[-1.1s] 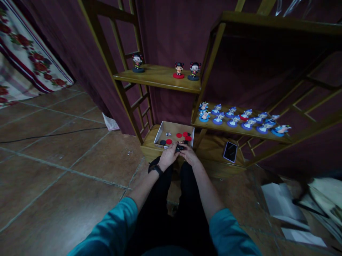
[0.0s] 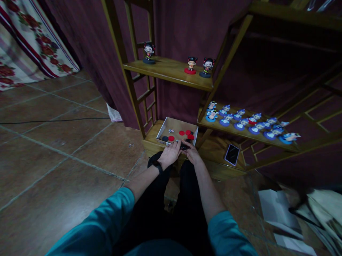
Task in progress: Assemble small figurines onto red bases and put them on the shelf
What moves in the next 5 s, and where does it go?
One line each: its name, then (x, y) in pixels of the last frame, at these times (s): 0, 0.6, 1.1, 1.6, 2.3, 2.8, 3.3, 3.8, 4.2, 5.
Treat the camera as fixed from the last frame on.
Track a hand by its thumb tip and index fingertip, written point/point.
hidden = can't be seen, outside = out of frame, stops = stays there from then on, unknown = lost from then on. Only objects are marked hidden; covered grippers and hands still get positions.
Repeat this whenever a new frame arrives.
grinning black-haired figurine with dark base: (184, 146) (184, 146) (184, 146) (183, 145) (180, 143) (179, 142) (179, 141) (178, 141) (177, 141) (165, 117)
left hand: (182, 151)/(182, 141) (182, 151)/(182, 141) (180, 151)/(182, 141) (181, 150)/(181, 141) (182, 149)/(178, 145) (181, 147)/(179, 144) (181, 146)/(180, 143) (180, 147)/(179, 144) (179, 147)/(178, 146) (171, 127)/(170, 120)
right hand: (183, 150)/(183, 142) (184, 151)/(182, 142) (184, 151)/(182, 142) (183, 150)/(182, 142) (183, 147)/(183, 143) (184, 146)/(184, 143) (183, 146)/(183, 143) (180, 147)/(181, 142) stops

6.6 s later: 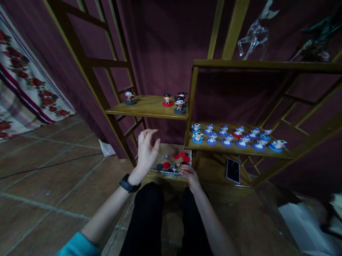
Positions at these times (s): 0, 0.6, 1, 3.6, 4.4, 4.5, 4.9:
small black-haired figurine: (182, 164) (182, 164) (182, 164) (177, 160) (173, 158) (172, 160) (173, 157)
dark round base: (159, 166) hidden hidden hidden hidden hidden (162, 155)
left hand: (158, 141)/(159, 132) (168, 161)/(172, 159) (164, 159)/(166, 157) (160, 158)/(163, 156) (161, 165)/(165, 162) (162, 166)/(165, 162) (165, 159)/(165, 156)
right hand: (183, 169)/(183, 167) (181, 165)/(177, 160) (179, 167)/(177, 166) (178, 158)/(178, 155) (171, 160)/(172, 156) (169, 161)/(171, 158) (172, 157)/(175, 155)

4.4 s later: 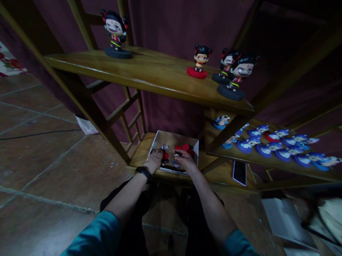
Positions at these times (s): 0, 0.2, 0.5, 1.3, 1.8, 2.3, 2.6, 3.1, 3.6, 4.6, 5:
small black-haired figurine: (178, 154) (176, 156) (178, 153) (179, 150) (180, 150) (179, 150) (177, 151) (177, 153) (176, 152) (177, 168) (179, 171)
dark round base: hidden hidden (163, 149) (172, 151) (173, 152) (173, 152) (172, 154) (172, 157) (173, 157) (176, 175) (177, 179)
left hand: (161, 159)/(165, 156) (161, 160)/(165, 156) (167, 155)/(167, 150) (171, 153)/(170, 150) (173, 152)/(171, 150) (173, 151)/(171, 151) (172, 152)/(169, 152) (171, 154)/(170, 153) (172, 156)/(172, 154) (177, 175)/(174, 168) (179, 179)/(175, 172)
right hand: (175, 157)/(176, 151) (173, 158)/(174, 153) (178, 153)/(180, 149) (179, 150)/(181, 146) (179, 151)/(181, 147) (177, 151)/(180, 147) (176, 153)/(178, 147) (174, 154)/(175, 148) (176, 156)/(174, 154) (180, 178)/(179, 169) (182, 180)/(181, 172)

